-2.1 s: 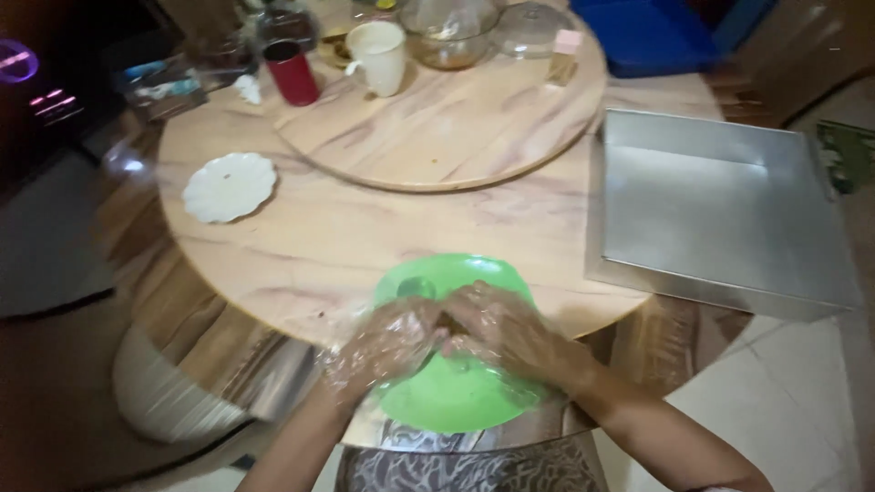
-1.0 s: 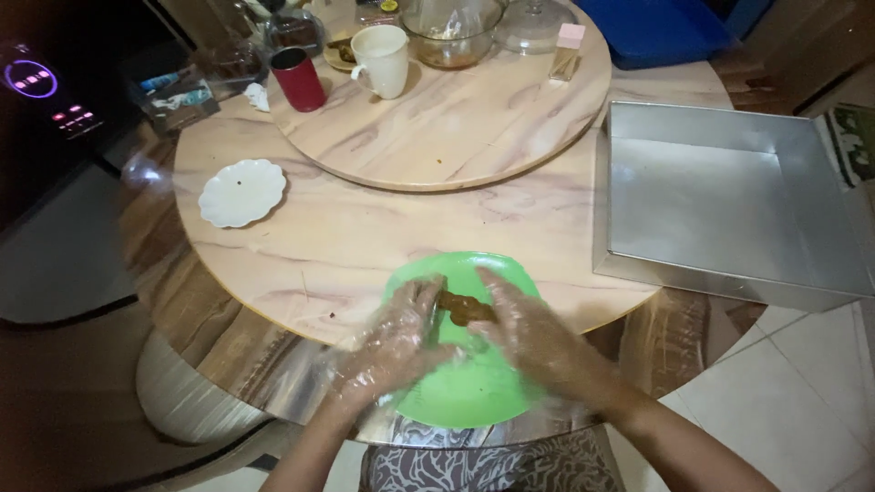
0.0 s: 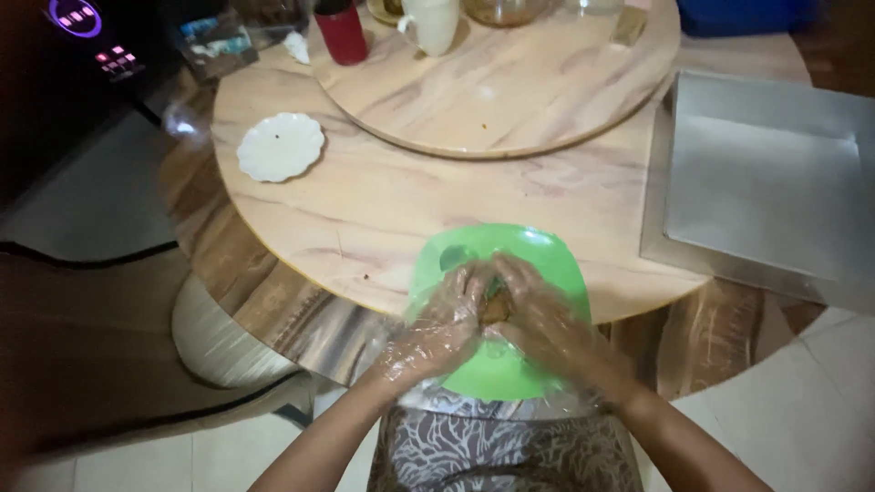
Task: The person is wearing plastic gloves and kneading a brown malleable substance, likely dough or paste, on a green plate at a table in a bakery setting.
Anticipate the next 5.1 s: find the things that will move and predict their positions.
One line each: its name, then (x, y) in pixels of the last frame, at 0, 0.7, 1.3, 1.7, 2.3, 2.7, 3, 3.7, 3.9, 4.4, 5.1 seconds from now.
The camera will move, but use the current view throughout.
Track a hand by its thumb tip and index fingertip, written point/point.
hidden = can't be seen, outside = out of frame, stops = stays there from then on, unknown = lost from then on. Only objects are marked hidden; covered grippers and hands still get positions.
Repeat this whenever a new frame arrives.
brown dough lump: (496, 306) (501, 284) (504, 273) (497, 298) (500, 300) (499, 296) (503, 300) (502, 296) stops
left hand: (503, 311)/(493, 273) (517, 264)/(533, 248) (491, 287)/(499, 233) (492, 310)/(492, 231) (490, 302)/(497, 278) (506, 286)/(499, 295) (485, 349)/(484, 296) (474, 348)/(478, 334) (478, 323)/(481, 292) (480, 320)/(489, 300) (483, 286)/(491, 282)
right hand: (489, 335)/(493, 258) (485, 301)/(467, 278) (492, 282)/(479, 273) (512, 318)/(493, 277) (513, 294)/(520, 300) (505, 318)/(495, 284) (515, 303)/(510, 302) (527, 268)/(509, 265) (535, 271)/(515, 245) (521, 292)/(512, 286) (518, 306)/(514, 274)

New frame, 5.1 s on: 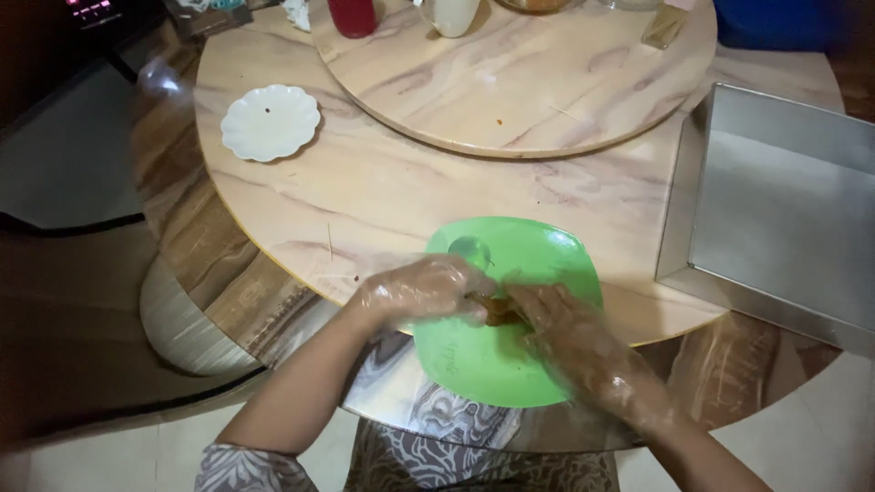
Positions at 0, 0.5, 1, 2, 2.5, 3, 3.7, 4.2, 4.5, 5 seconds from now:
brown dough lump: (499, 310) (502, 310) (500, 304) (517, 307) (516, 310) (513, 293) (508, 298) (488, 298) (492, 299) (516, 306)
left hand: (485, 309)/(493, 302) (490, 338)/(512, 302) (485, 291)/(491, 284) (495, 317)/(516, 289) (501, 329)/(515, 288) (511, 311)/(518, 295) (492, 282)/(499, 277) (495, 312)/(494, 294) (486, 305)/(493, 296) (493, 317)/(491, 308)
right hand: (517, 326)/(515, 288) (519, 297)/(522, 307) (521, 324)/(505, 291) (544, 316)/(531, 301) (544, 316)/(534, 296) (519, 296)/(508, 308) (515, 306)/(511, 277) (507, 309)/(512, 304) (518, 310)/(516, 295) (541, 304)/(522, 288)

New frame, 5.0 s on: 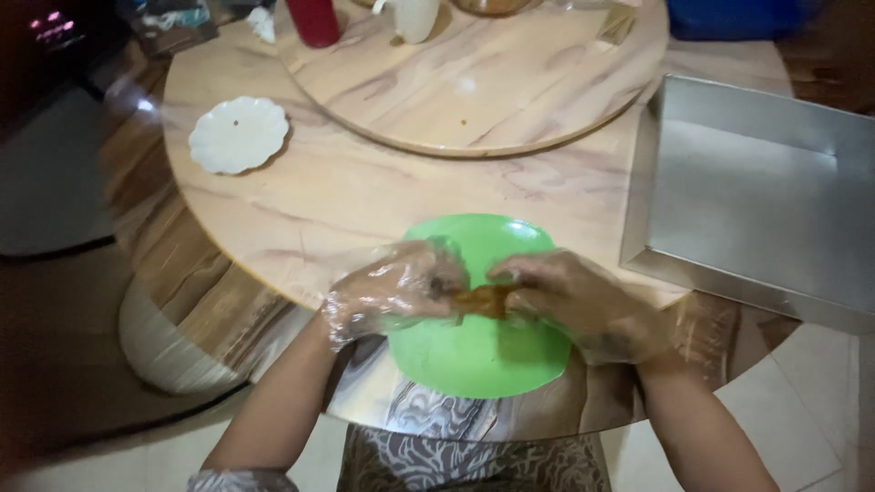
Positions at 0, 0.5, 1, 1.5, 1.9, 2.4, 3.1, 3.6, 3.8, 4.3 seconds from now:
brown dough lump: (483, 301) (511, 299) (509, 303) (502, 292) (481, 290) (485, 311) (486, 296) (490, 284) (491, 288) (479, 294)
left hand: (460, 313)/(460, 305) (498, 334)/(507, 286) (494, 325)/(503, 301) (491, 307)/(506, 291) (481, 323)/(486, 278) (477, 302)/(474, 276) (511, 346)/(500, 275) (493, 309)/(495, 274) (489, 316)/(493, 282) (485, 326)/(491, 300)
right hand: (506, 297)/(489, 283) (565, 269)/(660, 200) (540, 280)/(612, 218) (484, 295)/(468, 252) (491, 308)/(502, 283) (473, 292)/(461, 254) (475, 327)/(480, 287) (470, 287)/(478, 286) (481, 298)/(487, 278) (484, 289)/(495, 290)

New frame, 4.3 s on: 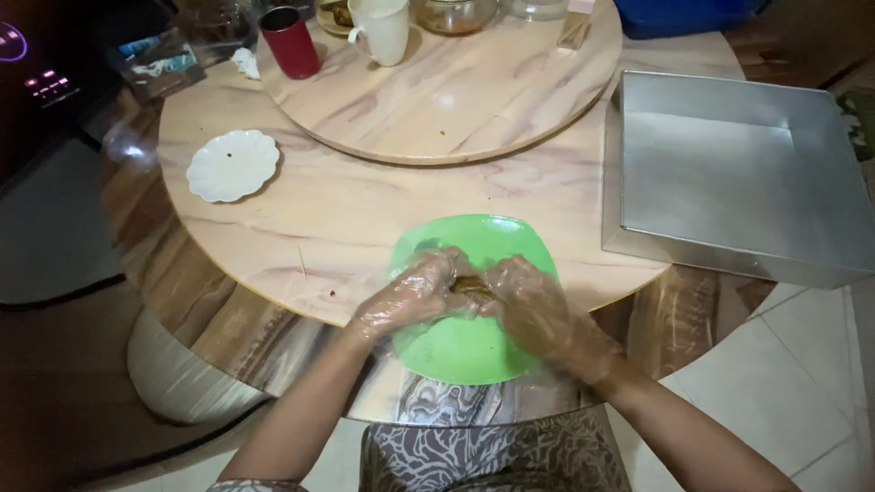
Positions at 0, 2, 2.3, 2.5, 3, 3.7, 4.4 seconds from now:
brown dough lump: (472, 287) (494, 310) (494, 310) (489, 303) (488, 297) (467, 312) (453, 304)
left hand: (480, 317)/(484, 293) (579, 351)/(572, 343) (513, 389)/(514, 375) (474, 336)/(480, 278) (471, 308)/(469, 301) (468, 305)/(470, 290) (458, 300)/(456, 297)
right hand: (477, 286)/(489, 286) (649, 277)/(653, 274) (773, 273)/outside (521, 292)/(541, 242) (496, 308)/(484, 282) (470, 336)/(466, 285) (472, 299)/(465, 301)

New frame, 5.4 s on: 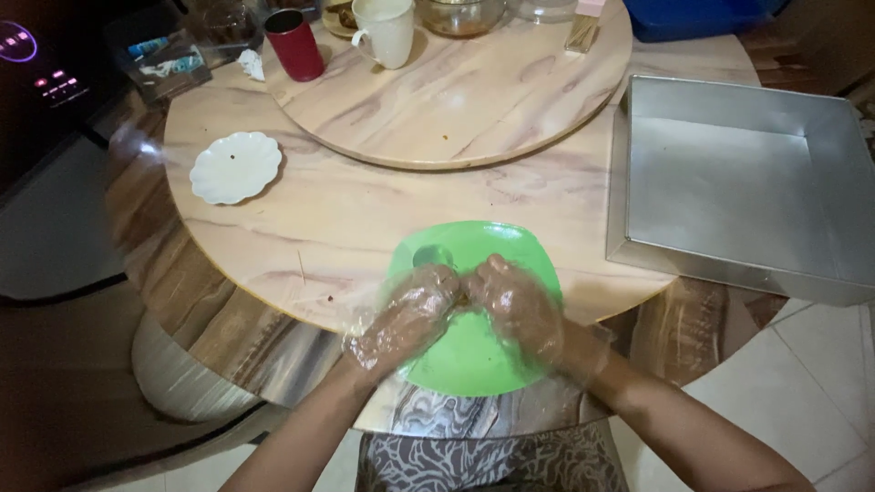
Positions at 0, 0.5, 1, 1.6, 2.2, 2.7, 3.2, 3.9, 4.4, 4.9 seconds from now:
left hand: (465, 307)/(465, 299) (463, 306)/(462, 293) (471, 289)/(464, 309) (460, 304)/(452, 298) (473, 306)/(461, 293) (458, 314)/(458, 307) (460, 301)/(462, 285) (479, 297)/(477, 301) (463, 308)/(463, 292) (464, 315)/(460, 304)
right hand: (469, 302)/(470, 294) (468, 302)/(470, 284) (470, 301)/(476, 292) (486, 315)/(486, 284) (478, 312)/(466, 280) (492, 305)/(477, 294) (486, 302)/(475, 277) (488, 294)/(483, 295) (486, 297)/(494, 302) (478, 303)/(471, 307)

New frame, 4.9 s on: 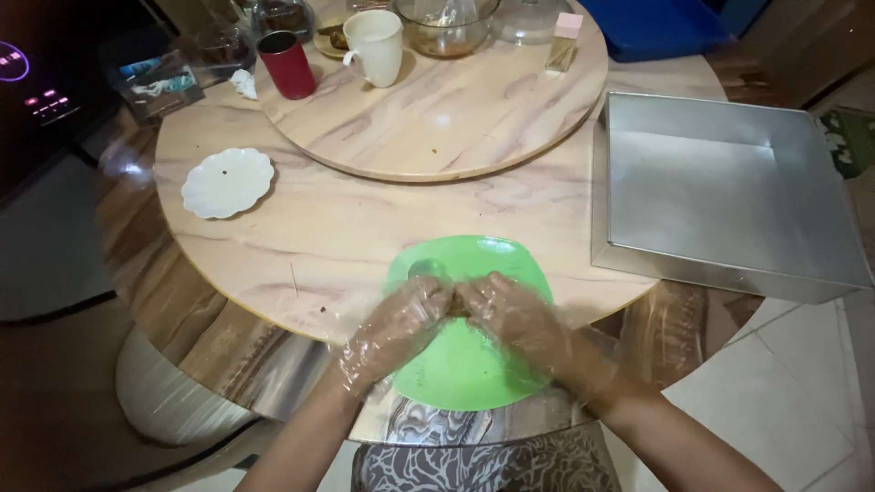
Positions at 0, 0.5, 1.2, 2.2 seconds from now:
brown dough lump: (457, 303) (456, 306) (462, 307) (474, 306)
right hand: (470, 306)/(463, 311) (479, 293)/(473, 299) (481, 325)/(471, 291) (494, 322)/(477, 291)

